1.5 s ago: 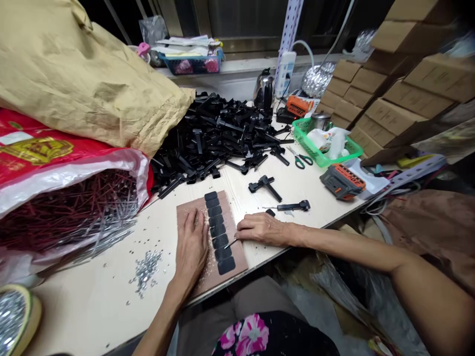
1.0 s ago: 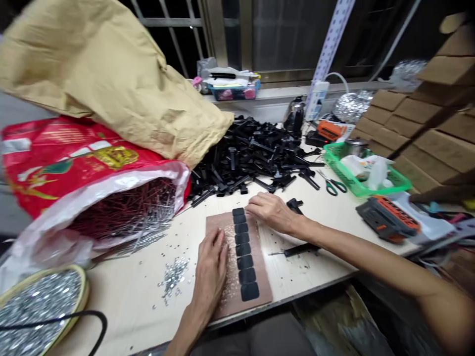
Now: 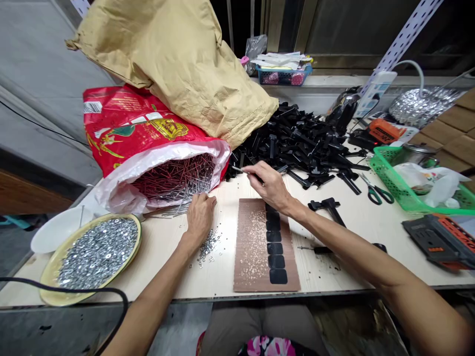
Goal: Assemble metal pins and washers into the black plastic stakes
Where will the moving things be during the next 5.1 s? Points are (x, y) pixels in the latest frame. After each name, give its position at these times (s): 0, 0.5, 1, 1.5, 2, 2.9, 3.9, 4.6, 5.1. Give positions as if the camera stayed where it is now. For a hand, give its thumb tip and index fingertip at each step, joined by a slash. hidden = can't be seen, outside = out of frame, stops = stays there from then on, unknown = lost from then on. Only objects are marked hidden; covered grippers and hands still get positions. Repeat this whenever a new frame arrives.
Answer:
black plastic stake with pin: (256, 176) (283, 216) (292, 218) (299, 218) (302, 222) (318, 205) (329, 213) (383, 240) (373, 241)
small metal washer: hidden (237, 204) (250, 205) (256, 205) (265, 205) hidden hidden hidden hidden
left hand: (216, 201)/(218, 203) (235, 204)/(234, 206) (252, 206)/(246, 203) (257, 206)/(252, 204) (266, 204)/(261, 205) (261, 220)/(257, 206) (261, 219)/(256, 205) (261, 219)/(259, 202) (263, 219)/(260, 203)
right hand: (251, 176)/(242, 172) (255, 211)/(245, 203) (264, 212)/(257, 206) (270, 210)/(268, 211) (274, 210)/(273, 212) (290, 215)/(289, 217) (297, 222)/(294, 228) (342, 231)/(345, 234) (325, 242)/(321, 239)

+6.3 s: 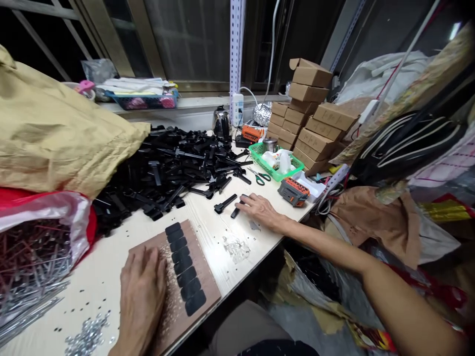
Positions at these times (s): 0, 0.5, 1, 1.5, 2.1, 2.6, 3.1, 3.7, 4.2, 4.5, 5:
black plastic stake: (237, 211) (251, 195) hidden hidden hidden hidden hidden hidden hidden hidden hidden
bunch of black plastic stakes: hidden hidden (201, 202) (188, 220) (172, 224) (132, 247) outside outside outside outside outside
left hand: (164, 261)/(162, 245) (223, 205)/(223, 204) (210, 195)/(211, 192) (201, 210)/(201, 205) (181, 213)/(178, 204) (145, 245)/(146, 233) (38, 338)/(26, 333) (40, 353)/(25, 351) (43, 352)/(45, 345) (40, 349)/(42, 342) outside
right hand: (247, 207)/(240, 209) (253, 192)/(246, 191) (211, 210)/(206, 191) (228, 194)/(225, 187) (224, 194)/(215, 182) (154, 256)/(143, 243) (56, 256)/(57, 257) outside outside outside (34, 256)/(36, 260)

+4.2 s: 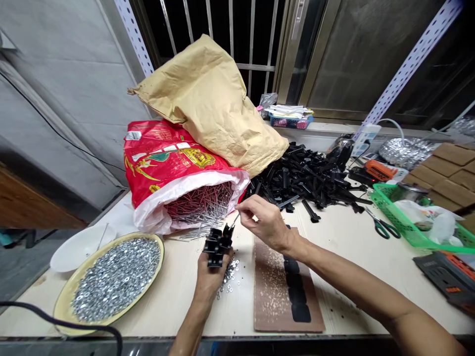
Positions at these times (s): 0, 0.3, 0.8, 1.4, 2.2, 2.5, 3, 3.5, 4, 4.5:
bunch of black plastic stakes: (218, 246) (217, 243) (206, 244) (216, 235) (190, 230) (203, 229) (203, 224) (202, 227) (189, 227) (203, 225)
thin metal pin: hidden hidden hidden hidden hidden hidden (228, 202) (218, 216) hidden hidden
left hand: (232, 251)/(228, 246) (231, 248)/(226, 244) (224, 241)/(216, 231) (228, 238)/(224, 232) (214, 237)/(201, 225) (225, 233)/(218, 227) (222, 230)/(215, 224) (223, 232)/(213, 223) (214, 233)/(201, 220) (218, 230)/(210, 227)
right hand: (247, 210)/(237, 213) (234, 216)/(228, 213) (226, 194)/(223, 195) (232, 204)/(234, 201) (230, 211)/(228, 214) (228, 214)/(227, 216) (243, 190)/(246, 184) (217, 207)/(216, 207) (225, 206)/(225, 208) (240, 193)/(237, 194)

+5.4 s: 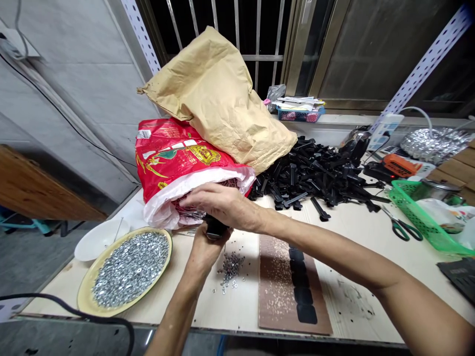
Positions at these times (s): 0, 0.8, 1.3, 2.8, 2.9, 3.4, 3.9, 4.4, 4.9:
bunch of black plastic stakes: (215, 226) (206, 218) (217, 217) (245, 188) (243, 194) (240, 209) (250, 206) (292, 199) (276, 194)
thin metal pin: hidden (230, 194) (210, 199) hidden hidden hidden hidden hidden hidden
left hand: (232, 227)/(224, 217) (227, 224)/(220, 220) (241, 222)/(233, 216) (267, 185)/(258, 181) (264, 187)/(255, 192) (263, 197)/(253, 203) (265, 190)/(259, 193) (294, 179)/(295, 185) (297, 192)/(285, 186)
right hand: (199, 204)/(183, 206) (239, 190)/(236, 185) (224, 203)/(221, 197) (270, 198)/(280, 182) (277, 196)/(286, 184) (290, 206)/(298, 196) (284, 212)/(287, 202) (290, 211)/(290, 197) (269, 213)/(275, 193)

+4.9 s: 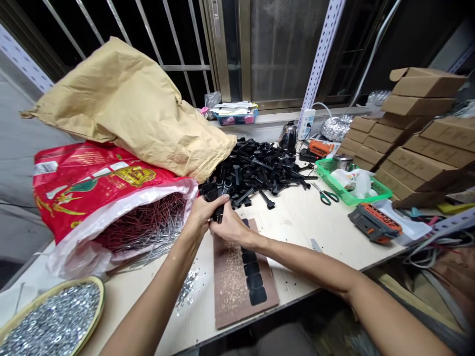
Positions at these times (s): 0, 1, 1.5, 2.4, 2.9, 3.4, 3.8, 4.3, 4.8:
bunch of black plastic stakes: (215, 202) (236, 210) (242, 208) stops
black plastic stake with pin: hidden (260, 199) (256, 261) (241, 253) (250, 251) (255, 250) (256, 250) stops
small metal washer: hidden hidden hidden (172, 266) (200, 253) (207, 252) (211, 252) (213, 251) (218, 250)
left hand: (229, 196)/(222, 192) (236, 204)/(233, 199) (250, 279)/(255, 254) (171, 265)/(175, 270) (198, 252)/(199, 255) (206, 255)/(205, 250) (210, 253)/(209, 248) (211, 254)/(212, 248) (216, 252)/(217, 247)
right hand: (209, 222)/(214, 201) (255, 196)/(254, 194) (239, 234)/(238, 237) (207, 259)/(198, 256) (217, 255)/(206, 251) (221, 253)/(219, 252) (222, 253)/(224, 253) (224, 254)/(225, 254) (228, 254)/(223, 251)

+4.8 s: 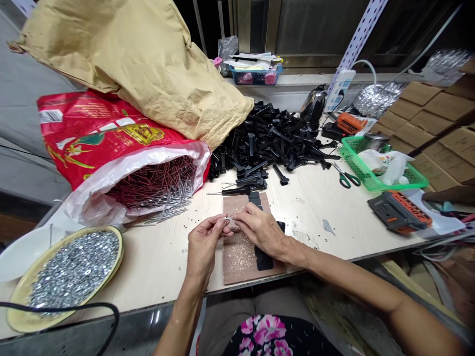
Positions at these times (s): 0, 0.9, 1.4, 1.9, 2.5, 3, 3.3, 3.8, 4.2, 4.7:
black plastic stake with pin: (269, 224) (296, 204) (296, 193) (300, 186) (299, 201) (316, 204) (313, 210) stops
black plastic stake with pin: (237, 191) (237, 191) (237, 191) (237, 191) (237, 191) (237, 191) (234, 193) (233, 188) (245, 219) (258, 215)
small metal washer: hidden hidden hidden hidden hidden hidden hidden hidden (205, 219) (215, 213)
left hand: (226, 220)/(226, 215) (245, 229)/(246, 214) (246, 228)/(247, 213) (245, 229)/(248, 212) (247, 228)/(248, 213) (241, 231)/(242, 215) (183, 241)/(184, 233) (187, 238)/(193, 236) (203, 220)/(202, 221) (215, 214)/(211, 214)
right hand: (238, 223)/(233, 219) (268, 211)/(266, 213) (269, 209)/(269, 213) (270, 210)/(271, 216) (269, 220)/(270, 226) (282, 207)/(281, 205) (221, 194)/(225, 193) (219, 189)/(217, 191) (224, 224)/(214, 220) (233, 218)/(225, 215)

